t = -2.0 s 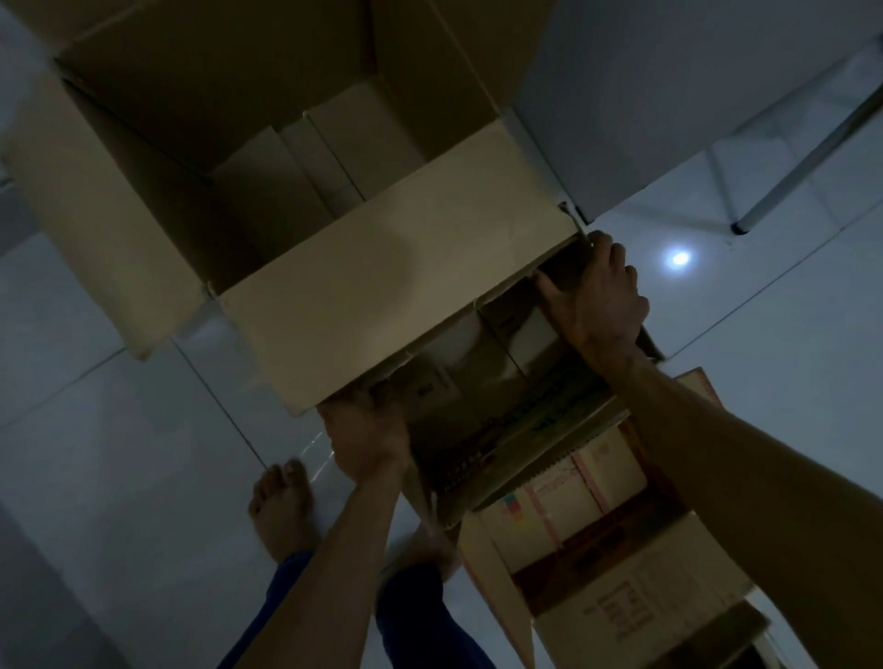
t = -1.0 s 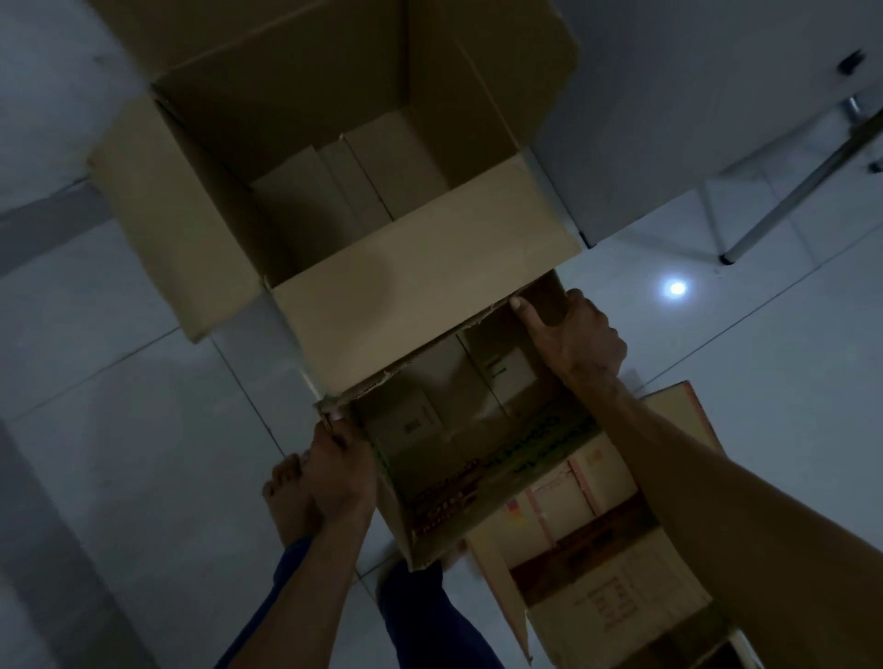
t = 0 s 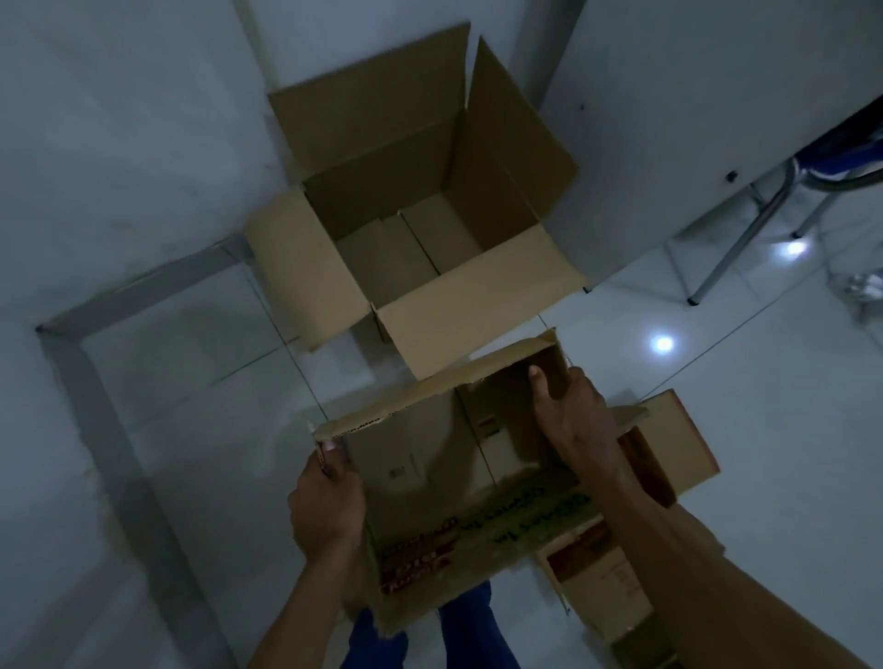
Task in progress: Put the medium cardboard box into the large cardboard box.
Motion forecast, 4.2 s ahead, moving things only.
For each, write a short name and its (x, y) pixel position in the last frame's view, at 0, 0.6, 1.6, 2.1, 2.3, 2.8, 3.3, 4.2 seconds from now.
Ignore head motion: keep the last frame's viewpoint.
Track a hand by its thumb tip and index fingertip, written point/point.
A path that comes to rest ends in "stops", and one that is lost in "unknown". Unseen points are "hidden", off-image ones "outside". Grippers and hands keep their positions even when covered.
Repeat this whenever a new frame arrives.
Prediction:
medium cardboard box with green lettering: (455, 469) (423, 511) (436, 139) (444, 84) (428, 101) (419, 127) (419, 189) (417, 199)
left hand: (321, 440)/(346, 469) (212, 383)/(246, 447) (223, 105)/(247, 143) (303, 83)/(306, 111) (307, 112)/(301, 128) (318, 134)/(310, 151) (332, 194)/(328, 203) (376, 259)/(362, 248)
right hand: (533, 366)/(556, 379) (619, 367)/(613, 378) (589, 73)/(573, 86) (544, 17)/(536, 28) (521, 32)/(516, 39) (498, 80)/(499, 84) (475, 153)/(492, 146) (471, 205)/(492, 160)

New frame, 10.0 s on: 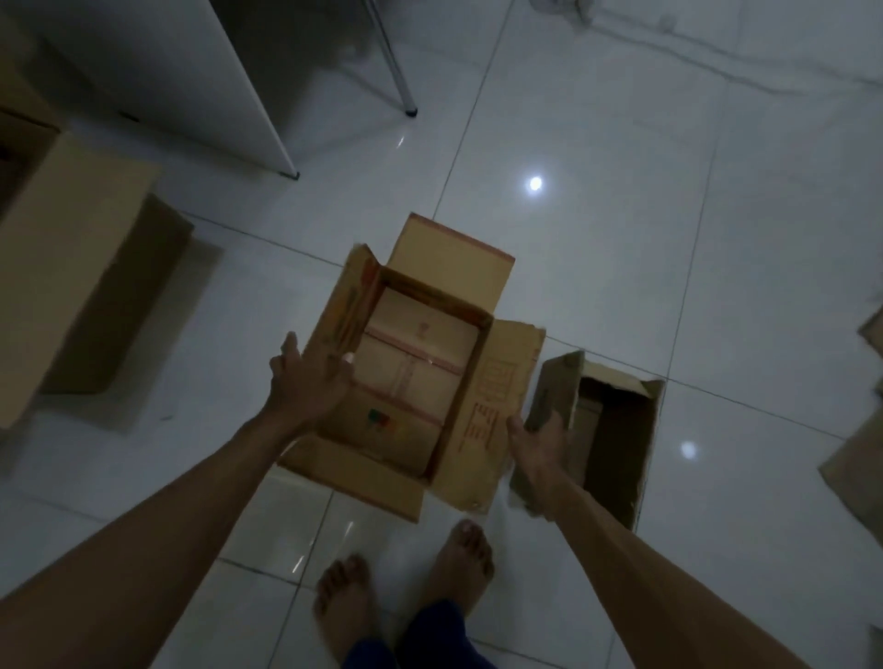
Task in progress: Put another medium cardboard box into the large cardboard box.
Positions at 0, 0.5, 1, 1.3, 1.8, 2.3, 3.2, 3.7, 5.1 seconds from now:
medium cardboard box with red trim: (410, 379) (407, 380) (393, 377) (370, 367) (274, 381) (64, 346) outside outside outside
left hand: (350, 356)/(334, 340) (347, 349)/(347, 390) (295, 350)/(305, 403) (237, 352)/(266, 383) outside outside outside outside outside
right hand: (510, 416)/(531, 416) (496, 425)/(485, 425) (504, 399)/(499, 391) (492, 386)/(479, 379) (402, 349)/(387, 362) (128, 236)/(151, 281) outside outside outside

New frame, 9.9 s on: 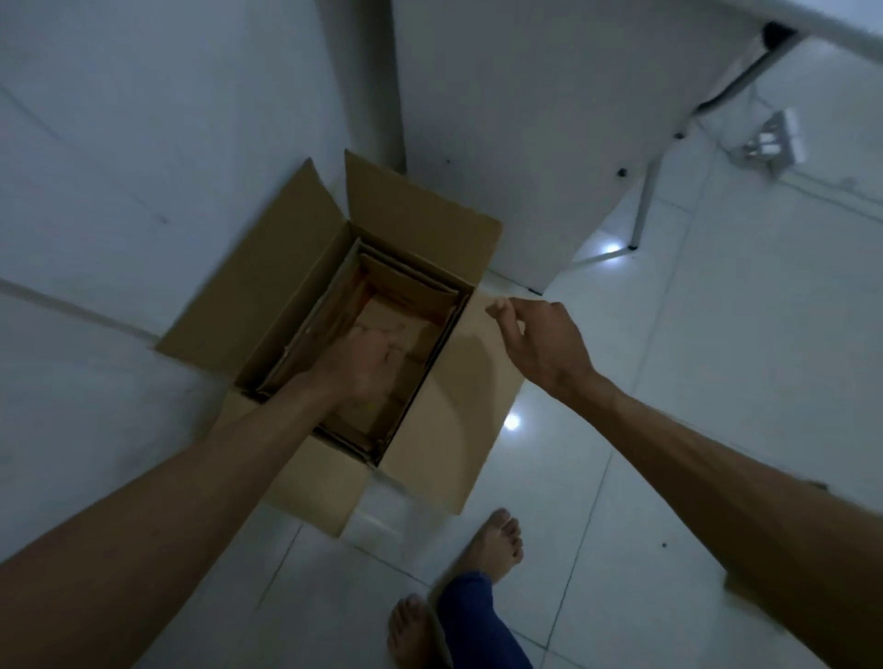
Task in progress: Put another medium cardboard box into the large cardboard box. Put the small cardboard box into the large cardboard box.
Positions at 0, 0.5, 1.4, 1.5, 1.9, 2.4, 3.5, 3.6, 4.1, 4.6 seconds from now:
small narrow cardboard box: (766, 572) (766, 572) (766, 572) (766, 572) (770, 554) (792, 555) (538, 414) (494, 404) (382, 353) (358, 337)
left hand: (395, 348)/(396, 363) (590, 372)/(590, 364) (849, 606)/(842, 583) (847, 607)/(838, 583) (836, 602)/(808, 584) (872, 600)/(819, 570) (518, 434)/(513, 482) (462, 418)/(456, 468) (327, 344)/(335, 369) (305, 315)/(305, 303)
right hand: (505, 296)/(495, 320) outside outside outside outside/(870, 603) outside (656, 431)/(632, 451) (599, 413)/(577, 433) (433, 344)/(418, 364) (395, 319)/(402, 349)

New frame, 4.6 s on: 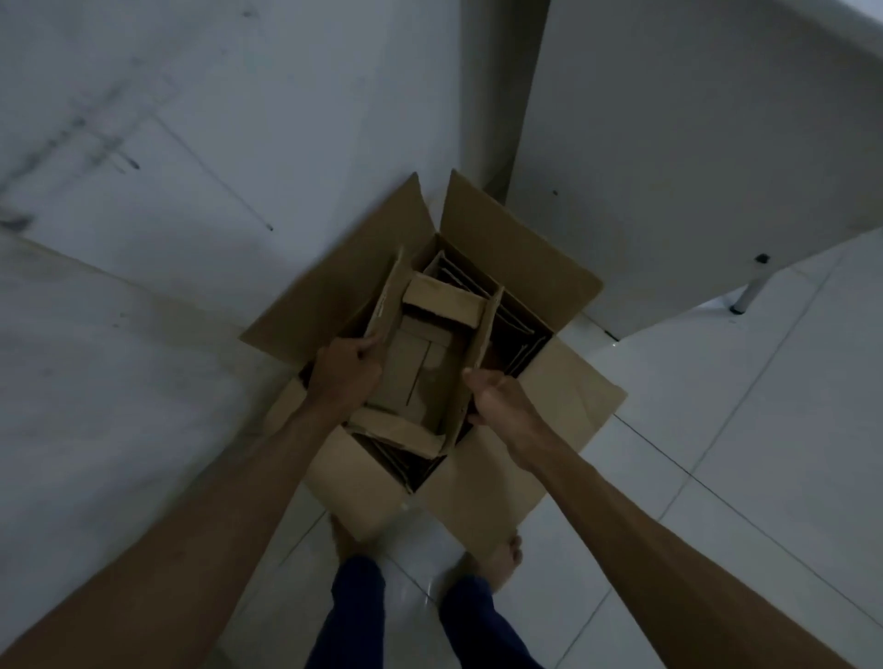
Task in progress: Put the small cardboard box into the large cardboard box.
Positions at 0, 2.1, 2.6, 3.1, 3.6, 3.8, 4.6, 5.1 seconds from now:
large plain cardboard box: (428, 359) (428, 359) (428, 359) (428, 359) (433, 350) (431, 353) (450, 288) (471, 260)
left hand: (378, 341)/(379, 323) (378, 375)/(382, 383) (356, 403)/(367, 405) (321, 480)/(329, 479) (284, 479)/(315, 482) (325, 448)/(345, 448) (381, 353)/(407, 364) (411, 317)/(436, 326)
right hand: (466, 368)/(464, 392) (441, 396)/(444, 382) (469, 439)/(457, 432) (541, 507)/(537, 525) (471, 489)/(451, 485) (452, 453)/(430, 461) (480, 375)/(450, 383) (504, 341)/(468, 352)

